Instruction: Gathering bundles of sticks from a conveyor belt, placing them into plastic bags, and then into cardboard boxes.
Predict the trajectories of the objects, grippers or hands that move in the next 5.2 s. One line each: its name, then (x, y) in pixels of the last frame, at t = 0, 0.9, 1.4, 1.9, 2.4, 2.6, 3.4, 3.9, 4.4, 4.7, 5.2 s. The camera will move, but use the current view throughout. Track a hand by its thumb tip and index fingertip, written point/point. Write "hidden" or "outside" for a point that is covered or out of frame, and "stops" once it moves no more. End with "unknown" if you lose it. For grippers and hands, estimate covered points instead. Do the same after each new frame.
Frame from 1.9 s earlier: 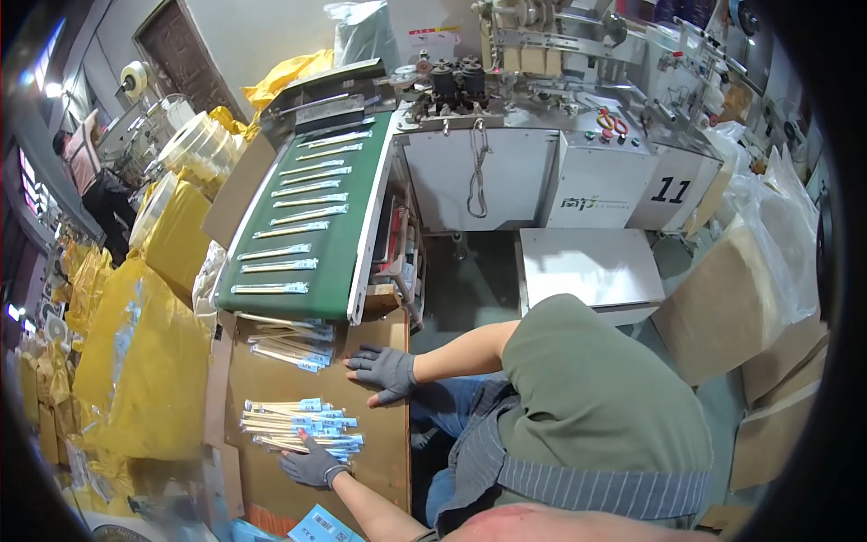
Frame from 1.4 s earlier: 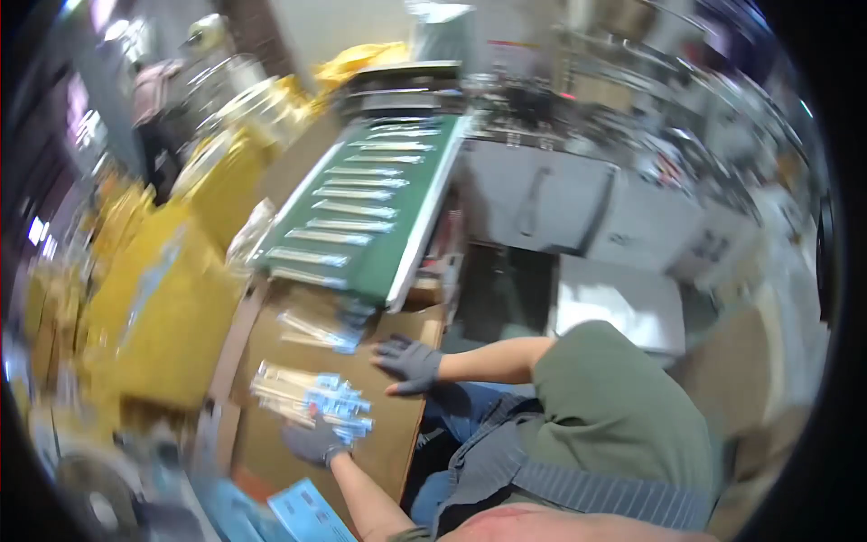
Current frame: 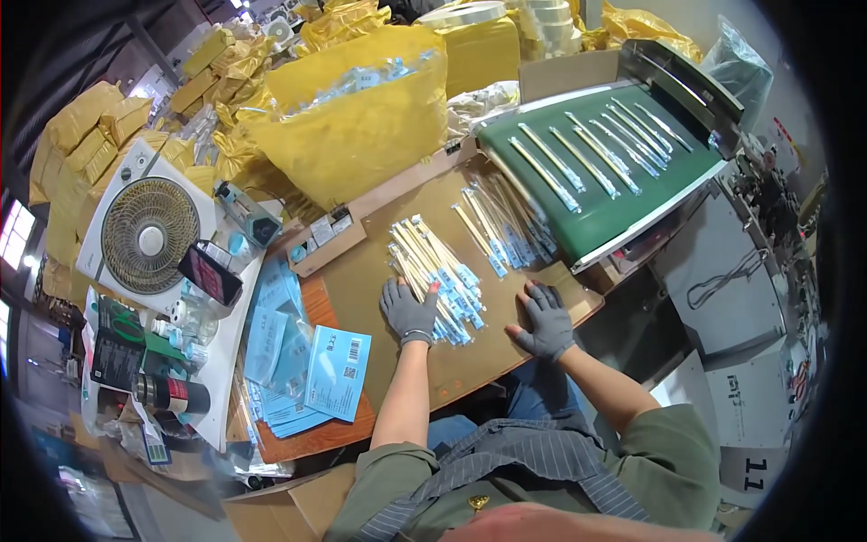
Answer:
bundle of wrapped chopsticks: (436, 278) (436, 278) (454, 268) (401, 270) (439, 350) (481, 413) (474, 415) (460, 428) (475, 421) (461, 417) (356, 367)
blue and clear plastic bag: (306, 363) (306, 363) (306, 363) (306, 363) (306, 363) (306, 363) (307, 362) (338, 360) (362, 367) (419, 404) (351, 355)
blue and clear plastic bag: hidden hidden hidden hidden hidden hidden (348, 372) (364, 362) stops
left hand: (435, 286)/(400, 280) (432, 296)/(397, 284) (422, 254)/(416, 270) (412, 271)/(403, 261) (456, 359)/(441, 323) (461, 394)/(493, 374) (346, 389)/(342, 394) (389, 378)/(388, 377) (423, 406)/(425, 392) (446, 449)/(450, 435) (298, 330)/(298, 315)
right hand: (512, 328)/(525, 294) (588, 154)/(596, 135) (488, 188)/(511, 199) (408, 268)/(402, 256) (415, 354)/(415, 302) (438, 377)/(421, 363) (436, 371)/(436, 374) (420, 391)/(384, 371) (422, 365)/(412, 366) (485, 417)/(468, 403) (384, 275)/(373, 277)

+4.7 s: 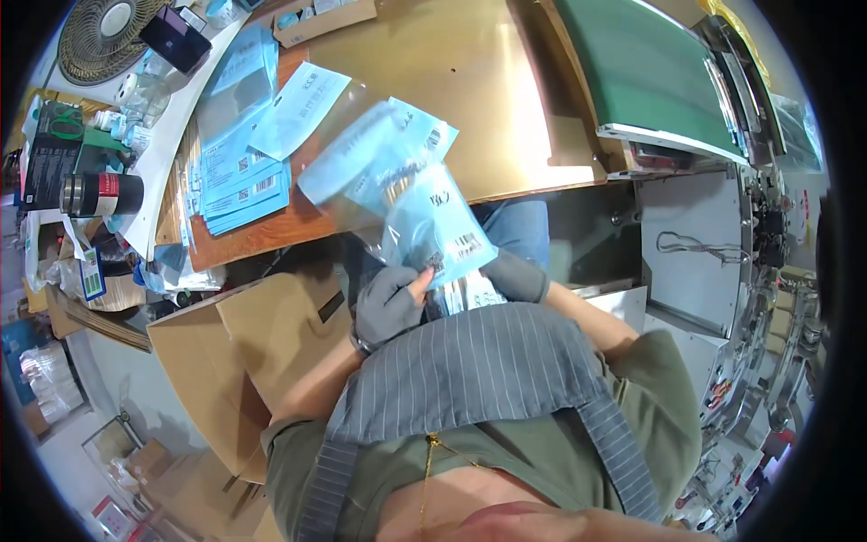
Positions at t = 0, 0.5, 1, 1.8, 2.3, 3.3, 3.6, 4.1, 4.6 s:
bundle of wrapped chopsticks: (431, 237) (359, 106) (381, 143) (255, 345) (245, 368) (245, 368) (245, 368) (245, 368) hidden
blue and clear plastic bag: (393, 206) (356, 92) (366, 151) (247, 345) (230, 368) (230, 368) (230, 368) (230, 368) hidden
blue and clear plastic bag: (352, 118) (352, 118) (352, 118) (352, 118) (352, 118) (352, 118) (250, 154) (256, 117) (317, 101)
left hand: (412, 270)/(424, 252) (285, 58)/(291, 42) (340, 171)/(366, 133) (252, 355)/(259, 353) outside (394, 175)/(370, 155) (395, 184)/(377, 162) (411, 170)/(399, 146) (354, 159)/(355, 137)
right hand: (459, 245)/(441, 224) (445, 4)/(427, 3) (369, 264)/(347, 263) (375, 221)/(343, 193) (408, 176)/(415, 133) (436, 172)/(448, 134) (403, 150)/(409, 114) (446, 175)/(458, 145) (439, 179)/(452, 148)

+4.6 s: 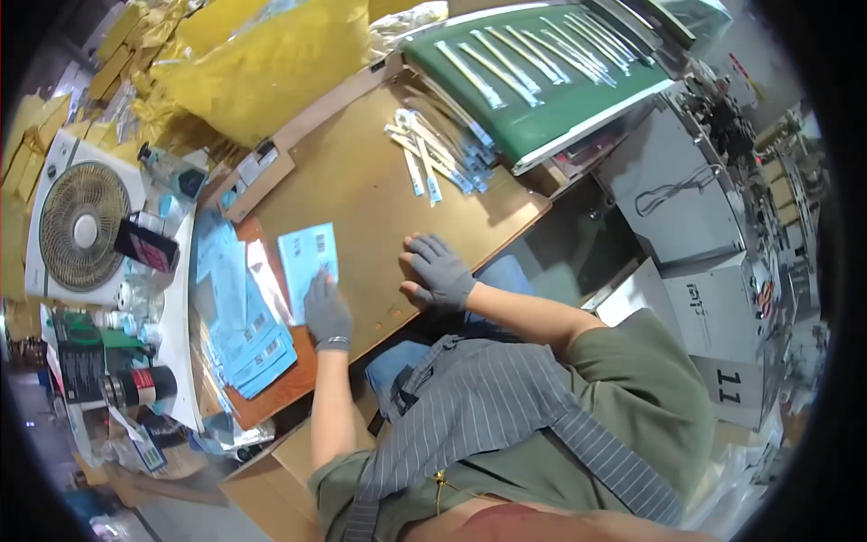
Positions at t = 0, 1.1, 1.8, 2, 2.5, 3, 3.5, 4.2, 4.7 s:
left hand: (336, 292)/(328, 274) (369, 205)/(345, 199) stops
right hand: (410, 283)/(408, 251) (453, 244)/(459, 215) (451, 244)/(457, 216) (452, 244)/(458, 216) (453, 245)/(459, 216) (453, 245)/(459, 217) (453, 245)/(459, 217) (453, 244)/(459, 216) (452, 249)/(455, 222)

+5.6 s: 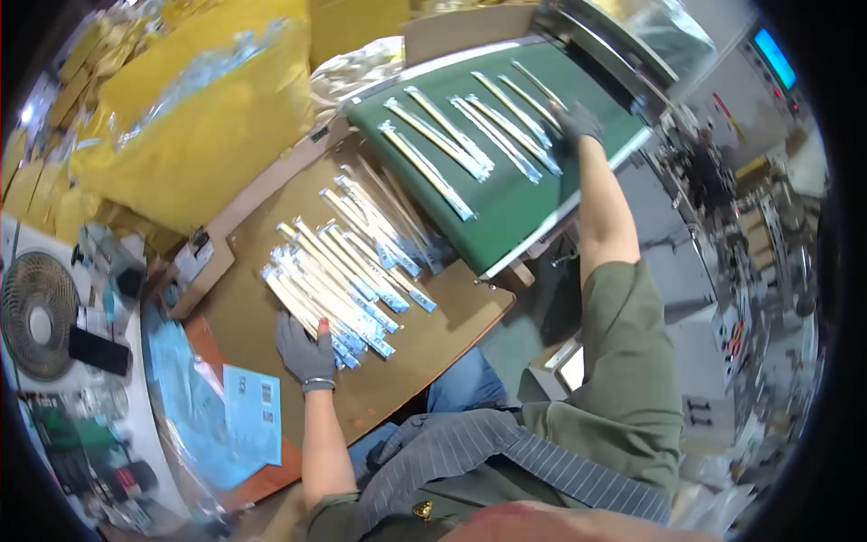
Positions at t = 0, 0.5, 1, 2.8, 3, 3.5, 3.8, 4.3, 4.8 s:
blue and clear plastic bag: (221, 406) (221, 406) (221, 406) (233, 440) (247, 444) (332, 489) (311, 505) (257, 486) (320, 504)
bundle of wrapped chopsticks: (332, 291) (337, 282) (306, 328) (371, 451) (384, 440) (396, 464) (348, 481) (269, 507) (312, 468)
left hand: (321, 320)/(294, 311) (321, 303)/(290, 301) (292, 302)/(292, 292) (282, 424)/(279, 425) (308, 440)/(297, 437) (377, 489)/(366, 484) (346, 479)/(338, 477) (164, 466)/(163, 458) (345, 433)/(334, 400)
right hand: (542, 103)/(570, 98) (358, 225)/(377, 179) (285, 303)/(287, 293) (307, 429)/(288, 408) (310, 420)/(308, 420) (427, 447)/(422, 424) (360, 461)/(342, 445) (170, 435)/(179, 414) (343, 525)/(319, 531)

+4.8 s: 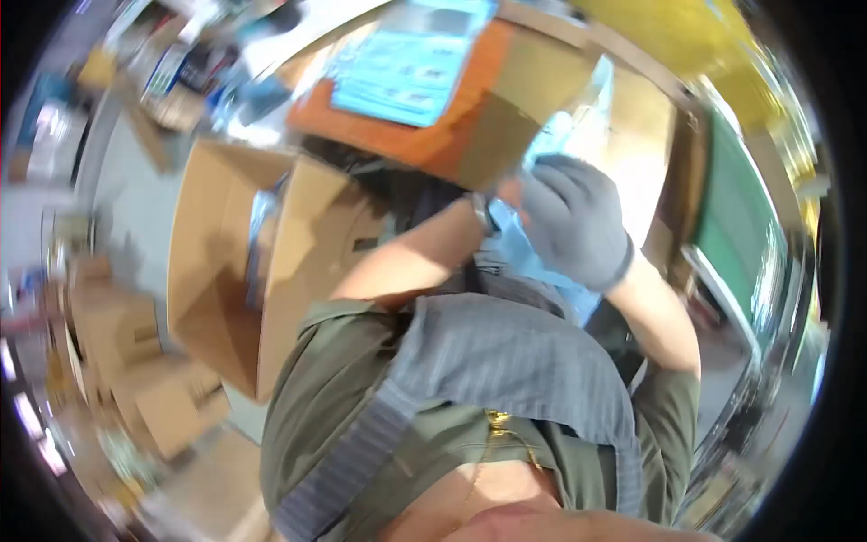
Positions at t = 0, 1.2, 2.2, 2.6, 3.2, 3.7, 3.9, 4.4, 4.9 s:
blue and clear plastic bag: (558, 176) hidden hidden hidden hidden (262, 236) (262, 236) (262, 236) hidden
bundle of wrapped chopsticks: (566, 160) hidden hidden hidden hidden (267, 238) (267, 238) (267, 238) hidden
bundle of wrapped chopsticks: hidden (753, 225) (753, 225) (753, 225) (753, 225) (660, 172) (628, 159) (574, 145) (583, 143)
left hand: (553, 189)/(561, 171) (179, 117)/(211, 99) (580, 135)/(574, 110) (543, 130)/(531, 98) (557, 141)/(541, 114) (579, 143)/(554, 111) (576, 136)/(550, 106) (574, 139)/(552, 107) (542, 139)/(526, 111)
right hand: (524, 216)/(519, 186) (551, 195)/(567, 174) (528, 189)/(550, 172) (532, 190)/(552, 171) (545, 197)/(562, 177) (662, 154)/(669, 169) (628, 142)/(649, 146) (620, 195)/(627, 184) (592, 229)/(605, 218)

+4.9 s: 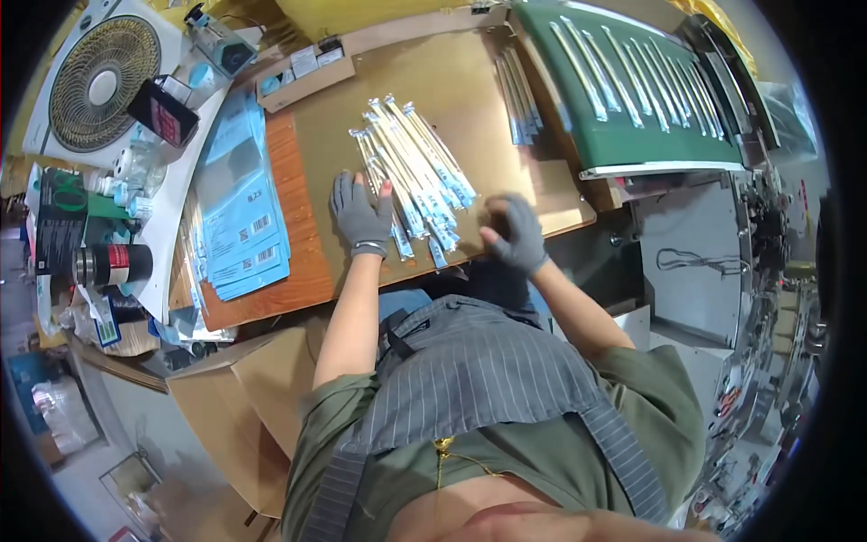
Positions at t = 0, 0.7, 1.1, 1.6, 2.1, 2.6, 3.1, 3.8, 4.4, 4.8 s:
bundle of wrapped chopsticks: (412, 173) (408, 153) (408, 153) (408, 153) (408, 153) (408, 153) (408, 153) (408, 153) (408, 153) (433, 145)
left hand: (386, 185)/(357, 172) (392, 171)/(359, 152) (384, 163)/(350, 150) (372, 155)/(340, 145) (377, 150)/(343, 138) (383, 161)/(349, 148) (388, 166)/(353, 150) (390, 172)/(358, 156) (403, 172)/(370, 151) (400, 120)/(392, 126)
right hand: (485, 232)/(491, 209) (421, 267)/(419, 249) (502, 224)/(536, 192) (486, 212)/(522, 174) (494, 225)/(535, 189) (498, 229)/(539, 191) (500, 233)/(539, 197) (677, 94)/(696, 102) (578, 89)/(592, 64) (460, 87)/(501, 80)

